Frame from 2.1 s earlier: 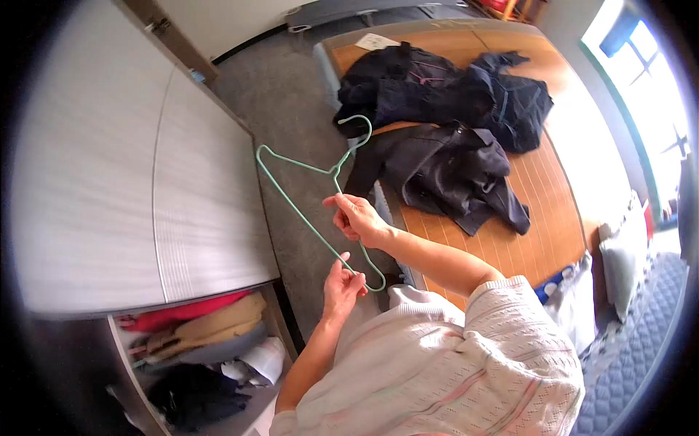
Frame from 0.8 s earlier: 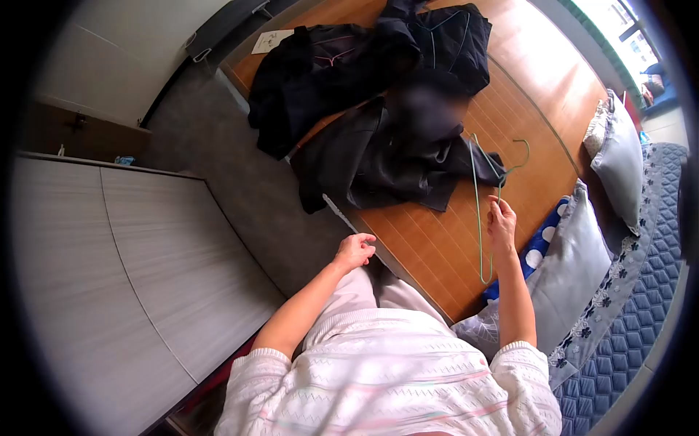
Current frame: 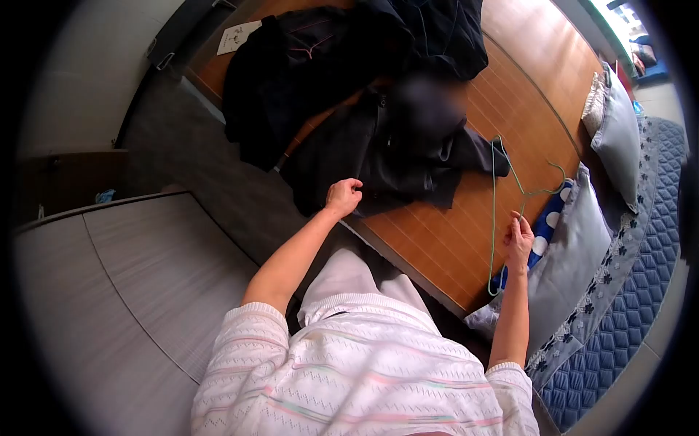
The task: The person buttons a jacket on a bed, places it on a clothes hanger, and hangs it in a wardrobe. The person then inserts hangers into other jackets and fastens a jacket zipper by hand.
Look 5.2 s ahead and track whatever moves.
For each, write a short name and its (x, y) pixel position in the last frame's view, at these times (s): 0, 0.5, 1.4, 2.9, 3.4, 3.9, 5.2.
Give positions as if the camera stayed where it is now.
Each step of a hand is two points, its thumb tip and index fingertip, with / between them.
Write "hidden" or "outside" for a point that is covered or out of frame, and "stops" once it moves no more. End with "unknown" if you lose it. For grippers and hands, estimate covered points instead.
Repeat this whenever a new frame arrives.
thin green wire hanger: (508, 207) (510, 224) hidden hidden hidden hidden (496, 229)
left hand: (358, 193)/(360, 186) (342, 237)/(341, 228) unknown
right hand: (515, 218)/(512, 213) (522, 237)/(520, 237) (231, 355)/(236, 354) outside outside outside (541, 196)/(534, 207)

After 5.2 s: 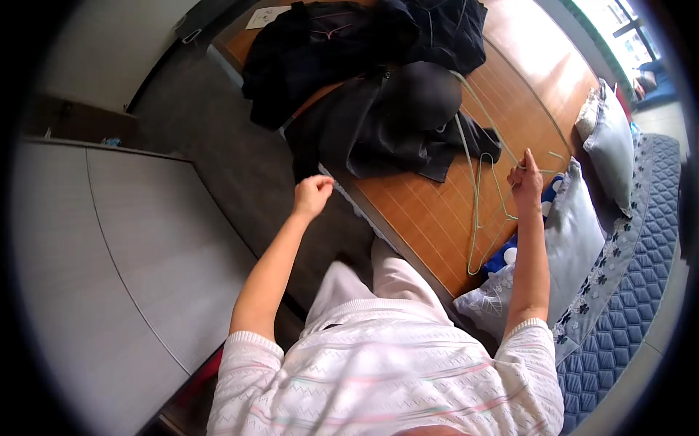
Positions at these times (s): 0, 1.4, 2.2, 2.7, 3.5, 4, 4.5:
pale green plastic hanger: (489, 153) (388, 16) (387, 41) (381, 41) (379, 52) (374, 47) (384, 55)
dark gray collared jacket: (388, 125) (383, 87) (373, 84) (374, 79) (374, 89) (371, 80) (377, 93)
left hand: (329, 184)/(330, 180) (369, 51)/(368, 51) (338, 37)/(340, 37) (341, 37)/(344, 37) (329, 35)/(347, 42) (321, 40)/(340, 46) (353, 61)/(355, 64)
right hand: (529, 148)/(523, 159) outside/(413, 7) (409, 29)/(410, 41) (407, 21)/(410, 34) (421, 45)/(426, 59) (412, 44)/(413, 51) (411, 48)/(415, 58)

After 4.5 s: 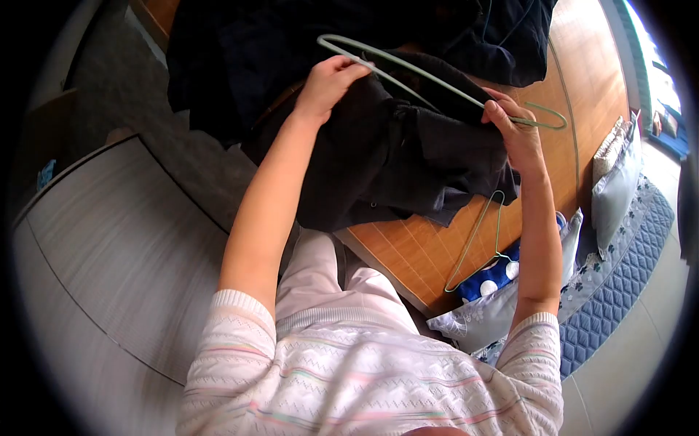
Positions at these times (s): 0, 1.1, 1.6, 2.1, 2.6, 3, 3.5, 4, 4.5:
pale green plastic hanger: (431, 87) (429, 91) (367, 42) (430, 66) (370, 62) stops
dark gray collared jacket: (399, 147) (392, 152) (373, 149) (393, 140) (401, 150) (399, 150) (393, 151) (386, 148) (378, 149)
left hand: (365, 71)/(364, 70) (371, 76)/(385, 72) (371, 46)/(378, 40) (350, 44)/(363, 36) (395, 81)/(408, 69) (398, 102)/(409, 89) (400, 99)/(401, 85) (392, 103)/(389, 94) (383, 103)/(384, 96)
right hand: (489, 103)/(485, 117) (452, 93)/(454, 78) (372, 49)/(370, 43) (451, 150)/(456, 138) (415, 100)/(414, 89) (415, 99)/(417, 88) (411, 96)/(408, 87) (401, 101)/(396, 93) (393, 99)/(387, 90)

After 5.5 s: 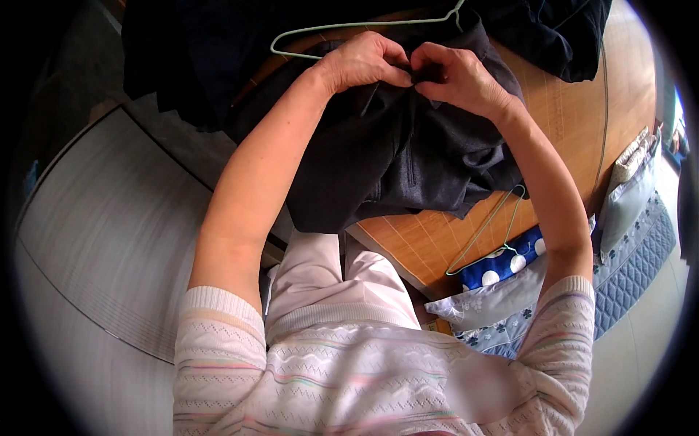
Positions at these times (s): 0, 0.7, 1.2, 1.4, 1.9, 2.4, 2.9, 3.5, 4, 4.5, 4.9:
pale green plastic hanger: (399, 26) (399, 26) (399, 26) (399, 26) (399, 26) (379, 58) (518, 346) outside outside outside outside
dark gray collared jacket: (399, 142) (403, 147) (404, 156) (398, 156) (395, 150) (380, 148) (439, 270) outside outside (494, 415) outside
left hand: (407, 83)/(412, 76) (409, 80)/(407, 75) (416, 92)/(415, 83) (404, 84)/(406, 79) (364, 114)/(359, 122) (321, 122)/(299, 100) (280, 222)/(279, 178) outside outside outside outside
right hand: (422, 86)/(415, 65) (436, 90)/(438, 99) (426, 94)/(410, 108) (420, 92)/(408, 104) (510, 95)/(505, 98) (419, 11)/(440, 15) (534, 248)/(528, 243) (522, 395)/(518, 390) outside/(508, 423) outside outside

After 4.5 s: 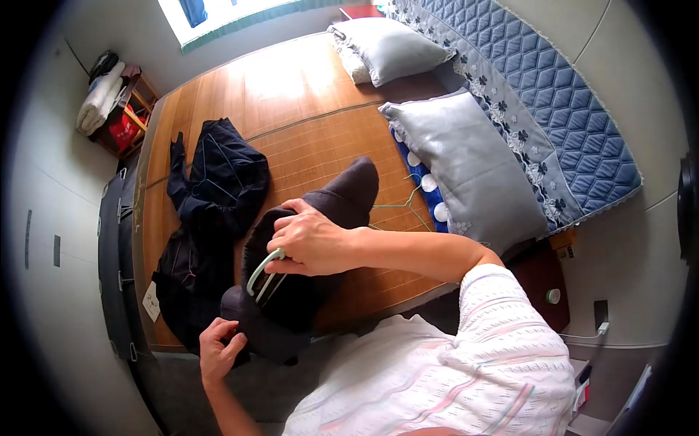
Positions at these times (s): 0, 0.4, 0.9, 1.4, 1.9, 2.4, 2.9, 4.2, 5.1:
pale green plastic hanger: (273, 272) (272, 260) (275, 279) (274, 334) (238, 313) (199, 313) (209, 296) (235, 305) (220, 297)
dark gray collared jacket: (300, 267) (282, 279) (261, 330) (291, 344) (245, 342) (233, 327) (233, 324) (262, 328) (268, 302)
left hand: (241, 332)/(238, 327) (230, 339)/(223, 335) (232, 362)/(224, 358) (270, 364)/(273, 354) (199, 375)/(190, 363) (208, 343)/(182, 317) (191, 354)/(167, 339) (187, 344)/(184, 344) (221, 293)/(212, 289)
right hand: (269, 271)/(286, 260) (280, 259)/(279, 241) (285, 265)/(278, 257) (292, 320)/(297, 307) (263, 275)/(277, 268) (227, 267)/(241, 258) (239, 245)/(263, 242) (255, 273)/(275, 268) (222, 293)/(234, 286)

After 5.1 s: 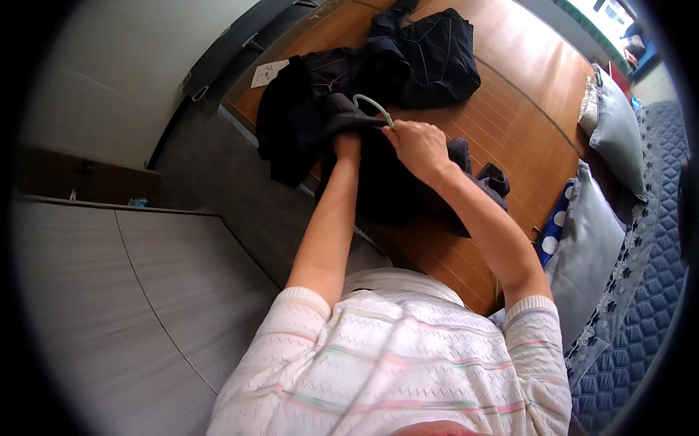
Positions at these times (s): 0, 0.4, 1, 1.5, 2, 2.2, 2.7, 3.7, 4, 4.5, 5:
pale green plastic hanger: (391, 129) (398, 138) (421, 134) (419, 133) (427, 147) (429, 149) (446, 103) (298, 30) (281, 19) (181, 298) (112, 308)
dark gray collared jacket: (393, 174) (390, 174) (396, 172) (387, 158) (384, 181) (382, 184) (413, 159) (403, 196) (387, 225) (276, 313) (197, 341)
left hand: (357, 125)/(352, 114) (354, 121)/(348, 114) (352, 133)/(347, 128) (391, 179)/(397, 168) (322, 147)/(324, 129) (326, 147)/(328, 130) (318, 132)/(301, 129) (157, 198)/(143, 213) (134, 212)/(127, 222) (98, 298)/(92, 289) (71, 337)/(61, 320)
right hand: (386, 128)/(398, 134) (394, 138)/(407, 148) (411, 134)/(426, 145) (413, 133)/(427, 143) (424, 147)/(434, 161) (429, 150)/(437, 163) (490, 138)/(488, 106) (562, 146)/(551, 105) (517, 145)/(560, 85) (482, 178)/(493, 111) unknown

